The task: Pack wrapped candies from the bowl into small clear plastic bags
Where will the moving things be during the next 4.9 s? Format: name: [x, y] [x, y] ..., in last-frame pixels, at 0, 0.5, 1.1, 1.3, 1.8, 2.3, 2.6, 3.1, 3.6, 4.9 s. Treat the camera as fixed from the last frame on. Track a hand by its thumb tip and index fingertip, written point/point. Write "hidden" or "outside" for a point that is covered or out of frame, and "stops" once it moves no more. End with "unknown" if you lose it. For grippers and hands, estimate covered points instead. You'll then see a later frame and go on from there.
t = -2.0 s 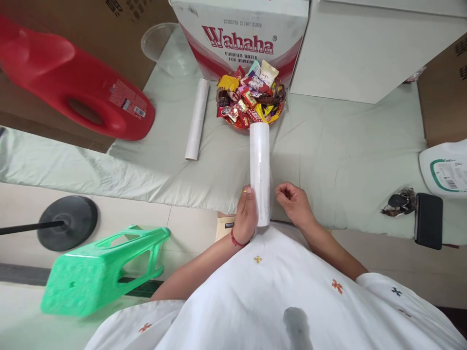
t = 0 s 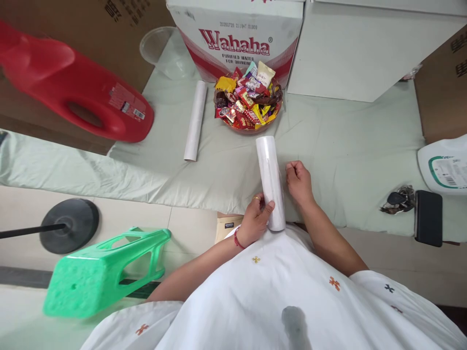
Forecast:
thick white roll of plastic bags: [271, 184] [272, 184] [277, 186] [278, 186] [277, 189] [270, 192] [273, 188] [256, 185] [261, 193] [264, 191]
small clear plastic bag: hidden hidden hidden hidden hidden [284, 168] [290, 179] [298, 172] [311, 180] [329, 188]
left hand: [274, 200]/[272, 198] [276, 200]/[272, 198] [279, 203]/[274, 199] [279, 204]/[275, 199] [279, 205]/[279, 200] [272, 174]/[268, 172] [262, 167]/[273, 167] [247, 167]/[263, 162] [257, 175]/[268, 170] [278, 168]/[264, 164]
right hand: [286, 163]/[286, 171] [281, 168]/[281, 173] [288, 162]/[287, 167] [292, 161]/[292, 168] [291, 157]/[288, 167] [287, 156]/[284, 168] [300, 148]/[295, 162] [326, 131]/[319, 146] [362, 142]/[350, 159] [397, 155]/[389, 167]

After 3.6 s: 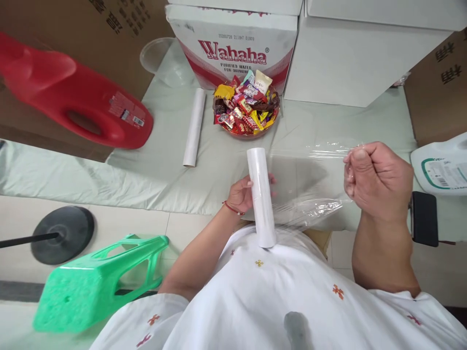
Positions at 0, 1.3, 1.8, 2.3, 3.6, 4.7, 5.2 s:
thick white roll of plastic bags: [261, 197] [262, 196] [243, 196] [238, 199] [157, 184] [171, 158] [171, 158]
small clear plastic bag: [310, 185] [327, 191] [295, 192] [317, 204] [290, 195] [308, 187] [322, 182]
left hand: [257, 180]/[267, 175] [277, 172]/[264, 168] [270, 170]/[254, 167] [270, 178]/[247, 173] [166, 142]/[143, 157] [265, 177]/[266, 192] [314, 193]/[310, 198]
right hand: [357, 148]/[347, 164] [392, 160]/[385, 170] [331, 175]/[329, 176] [363, 177]/[296, 166] [316, 177]/[317, 188] [340, 149]/[314, 151] [373, 154]/[338, 137]

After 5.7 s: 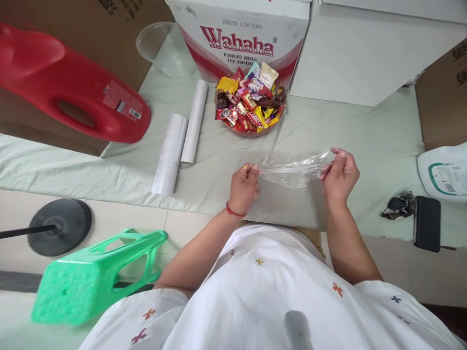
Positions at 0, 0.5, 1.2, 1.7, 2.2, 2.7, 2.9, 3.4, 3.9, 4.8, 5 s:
small clear plastic bag: [296, 170] [287, 174] [280, 176] [274, 188] [273, 184] [274, 183] [274, 181] [280, 182] [281, 182] [286, 187] [288, 187]
left hand: [260, 162]/[257, 174] [250, 168]/[250, 176] [242, 165]/[244, 172] [243, 165]/[244, 174] [239, 164]/[240, 172] [241, 164]/[243, 172] [241, 163]/[242, 172] [246, 165]/[245, 172] [268, 178]/[271, 174] [274, 193]/[268, 163] [274, 197]/[268, 164]
right hand: [341, 151]/[327, 152] [342, 169]/[341, 168] [284, 197]/[291, 203] [315, 182]/[314, 185] [300, 175]/[305, 183] [286, 171]/[288, 172] [291, 166]/[293, 172] [309, 166]/[310, 173] [306, 168]/[308, 174] [312, 199]/[317, 202] [320, 189]/[324, 193]

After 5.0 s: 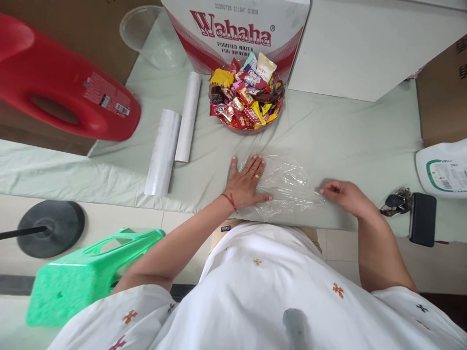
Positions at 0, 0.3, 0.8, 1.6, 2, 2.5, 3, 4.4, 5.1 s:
small clear plastic bag: [286, 186] [286, 184] [286, 184] [285, 178] [282, 179] [284, 180] [281, 185] [282, 184] [277, 188]
right hand: [319, 187]/[322, 191] [294, 150]/[297, 152] [286, 147]/[288, 145] [287, 158]/[292, 149] [296, 172]/[295, 173] [270, 217]/[270, 222] [265, 228]/[264, 231] [270, 231]/[261, 223] [309, 183]/[305, 167]

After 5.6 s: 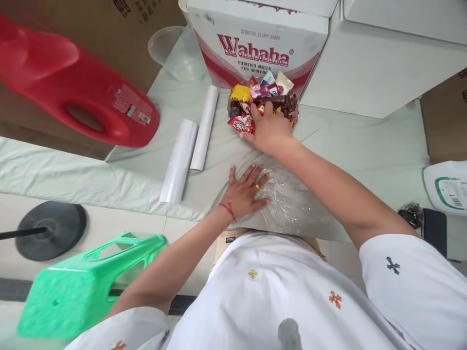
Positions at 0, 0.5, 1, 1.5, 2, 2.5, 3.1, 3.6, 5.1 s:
handful of red and yellow wrapped candies: hidden [261, 122] [289, 145] [283, 200] [279, 201] [285, 200] [286, 199] [288, 195] [290, 195]
left hand: [270, 200]/[269, 176] [268, 197]/[269, 177] [269, 199]/[269, 176] [270, 209]/[270, 177] [269, 210]/[269, 177] [278, 209]/[275, 187] [267, 199]/[281, 184] [259, 195]/[261, 186] [259, 202]/[258, 204]
right hand: [237, 131]/[249, 108] [239, 122]/[249, 115] [272, 154]/[271, 145] [278, 209]/[275, 207] [276, 223]/[262, 196] [304, 220]/[298, 216] [291, 216]/[281, 208] [305, 212]/[300, 198] [296, 225]/[291, 224]

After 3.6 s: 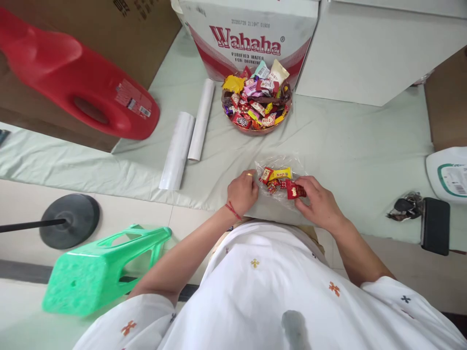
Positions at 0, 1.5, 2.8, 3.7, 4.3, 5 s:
small clear plastic bag: [280, 181] [284, 187] [298, 187] [298, 187] [298, 187] [295, 185]
handful of red and yellow wrapped candies: [282, 183] [285, 184] [285, 184] [285, 184] [293, 181] [289, 184]
left hand: [253, 184]/[256, 175] [251, 188]/[250, 191] [272, 179]/[266, 182] [267, 183]/[274, 172] [287, 180]/[278, 177] [271, 164]/[261, 169]
right hand: [298, 198]/[292, 185] [289, 212]/[285, 211] [315, 202]/[315, 205] [320, 199]/[320, 201] [280, 205]/[271, 194] [285, 205]/[273, 194]

